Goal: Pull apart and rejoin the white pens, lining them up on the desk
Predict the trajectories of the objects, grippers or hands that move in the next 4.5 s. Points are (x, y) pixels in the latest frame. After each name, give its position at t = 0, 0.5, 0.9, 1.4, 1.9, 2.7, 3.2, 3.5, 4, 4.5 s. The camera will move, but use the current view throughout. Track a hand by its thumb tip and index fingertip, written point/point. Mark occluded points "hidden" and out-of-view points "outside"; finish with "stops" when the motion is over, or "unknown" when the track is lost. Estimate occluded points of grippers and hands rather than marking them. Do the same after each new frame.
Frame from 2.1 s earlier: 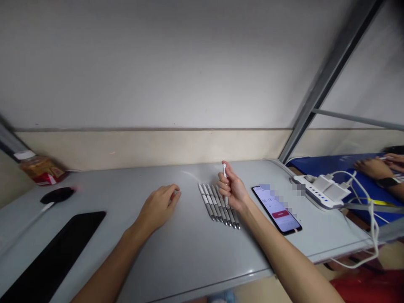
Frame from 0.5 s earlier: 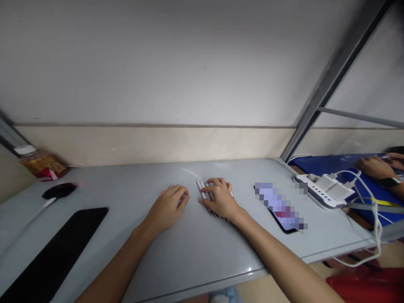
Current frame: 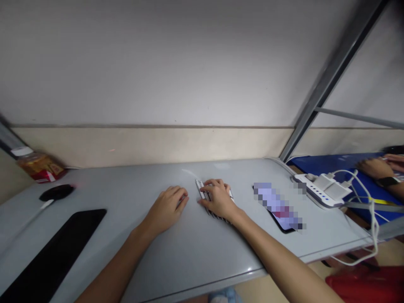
bunch of white pens: (212, 201) (211, 201) (212, 201) (212, 201) (213, 201) (206, 195) (207, 196) (207, 197) (209, 189) (226, 178)
left hand: (188, 197)/(187, 202) (189, 199)/(188, 203) (189, 199)/(188, 204) (189, 200)/(188, 204) (190, 199)/(188, 203) (189, 199)/(189, 203) (187, 196)/(187, 201) (187, 196)/(186, 201) (182, 190)/(187, 188) (185, 193)/(189, 193)
right hand: (199, 202)/(199, 191) (200, 203)/(200, 193) (200, 201)/(200, 192) (199, 201)/(200, 191) (201, 201)/(201, 190) (202, 205)/(207, 185) (206, 206)/(200, 186) (210, 205)/(199, 189) (213, 195)/(201, 186) (215, 178)/(219, 167)

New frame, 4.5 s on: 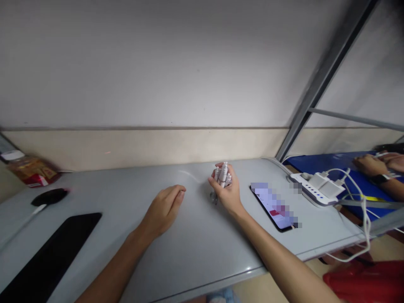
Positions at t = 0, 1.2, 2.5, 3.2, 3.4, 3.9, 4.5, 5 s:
bunch of white pens: (222, 178) (210, 186) (214, 184) (201, 194) (199, 196) (194, 199) (190, 200) (188, 205)
left hand: (183, 194)/(187, 195) (185, 196)/(189, 196) (191, 200)/(195, 193) (199, 205)/(197, 183) (203, 205)/(200, 185) (201, 205)/(196, 188) (200, 201)/(191, 189) (200, 214)/(189, 191)
right hand: (212, 179)/(216, 168) (205, 194)/(205, 169) (202, 187)/(207, 178) (191, 201)/(198, 180) (188, 208)/(197, 184) (183, 221)/(192, 181) (182, 226)/(178, 215) (175, 236)/(172, 213)

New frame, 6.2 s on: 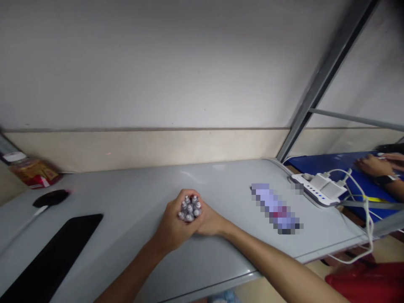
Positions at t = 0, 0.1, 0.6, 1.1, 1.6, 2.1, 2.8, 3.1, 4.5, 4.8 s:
bunch of white pens: (190, 209) (188, 207) (177, 220) (170, 220) (165, 220) (162, 220) stops
white pen with grey grip: hidden hidden (188, 213) (194, 204) (194, 205) (192, 210) (195, 204) (195, 208) (190, 213) (190, 214)
left hand: (199, 214)/(199, 200) (199, 210)/(195, 201) (192, 193)/(184, 194) unknown
right hand: (182, 230)/(179, 212) (182, 231)/(178, 215) (182, 212)/(188, 218) (188, 201)/(194, 206) (187, 204)/(192, 208) (186, 208)/(183, 209) (190, 200)/(190, 203) (189, 204)/(189, 207) (184, 211)/(181, 213) (184, 212)/(182, 214)

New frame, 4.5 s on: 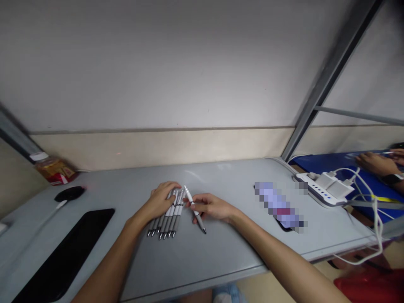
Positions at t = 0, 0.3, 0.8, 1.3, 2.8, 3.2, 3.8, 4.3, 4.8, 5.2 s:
white pen with grey grip: (194, 210) (195, 210) (193, 210) (199, 197) (199, 192) (199, 194) (199, 196) (197, 195) (200, 184) (200, 182)
left hand: (173, 196)/(181, 189) (173, 195)/(181, 190) (176, 193)/(181, 190) (181, 190)/(183, 186) (189, 193)/(191, 199) (198, 197)/(199, 196) (197, 197)/(196, 203) (196, 196)/(195, 203) (193, 191)/(198, 187) (193, 189)/(197, 183)
right hand: (189, 207)/(186, 209) (189, 208)/(187, 210) (187, 209)/(185, 210) (196, 194)/(195, 195) (206, 193)/(203, 192) (205, 197)/(203, 199) (204, 198)/(200, 197) (203, 196)/(198, 197) (212, 181)/(208, 180) (218, 173)/(213, 173)

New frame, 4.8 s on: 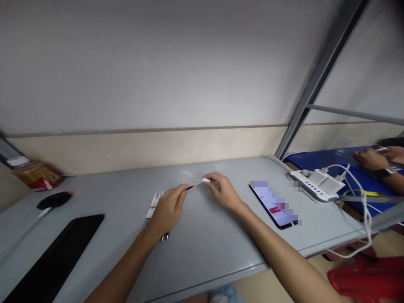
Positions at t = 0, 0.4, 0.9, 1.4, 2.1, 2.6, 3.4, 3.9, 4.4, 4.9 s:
white pen with grey grip: (194, 185) (194, 183) (193, 192) (192, 195) (192, 192) (191, 192) (199, 198) (222, 183) stops
left hand: (187, 193)/(193, 188) (186, 191)/(191, 185) (190, 196)/(194, 194) (191, 197)/(191, 201) (186, 191)/(186, 194) (188, 194)/(188, 193) (186, 199)/(190, 201) (175, 197)/(177, 192) (178, 201)/(179, 195) (179, 201)/(179, 196)
right hand: (207, 182)/(202, 181) (212, 174)/(207, 174) (202, 193)/(194, 192) (197, 196)/(193, 196) (201, 192)/(197, 192) (200, 193)/(196, 192) (201, 196)/(201, 202) (221, 167)/(218, 164) (222, 167)/(221, 162) (221, 168)/(221, 167)

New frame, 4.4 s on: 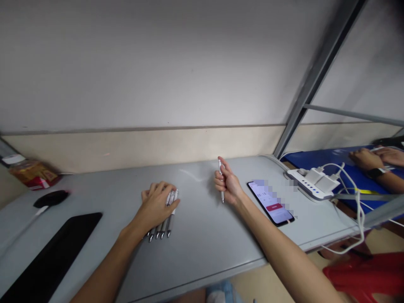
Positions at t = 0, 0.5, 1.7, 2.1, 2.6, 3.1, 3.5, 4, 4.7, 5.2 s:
white pen with grey grip: (222, 180) (222, 181) (235, 202) hidden hidden hidden hidden hidden (231, 195) (231, 195)
white pen with grey grip: hidden hidden (178, 206) (183, 202) (194, 190) (192, 191) (190, 189) (190, 192) (194, 198) (192, 198)
left hand: (177, 199)/(177, 193) (178, 200)/(177, 194) (183, 204)/(177, 206) (187, 200)/(183, 202) (191, 197)/(190, 196) (186, 194)/(187, 195) (179, 192)/(180, 201) (186, 195)/(186, 194) (190, 199)/(190, 204) (191, 202)/(192, 202)
right hand: (220, 166)/(219, 161) (219, 167)/(219, 166) (229, 188)/(227, 187) (210, 188)/(208, 178) (203, 181)/(206, 191) (202, 183)/(207, 200) (200, 188)/(199, 189) (202, 192)/(199, 191) (200, 200)/(194, 198) (199, 197)/(195, 197)

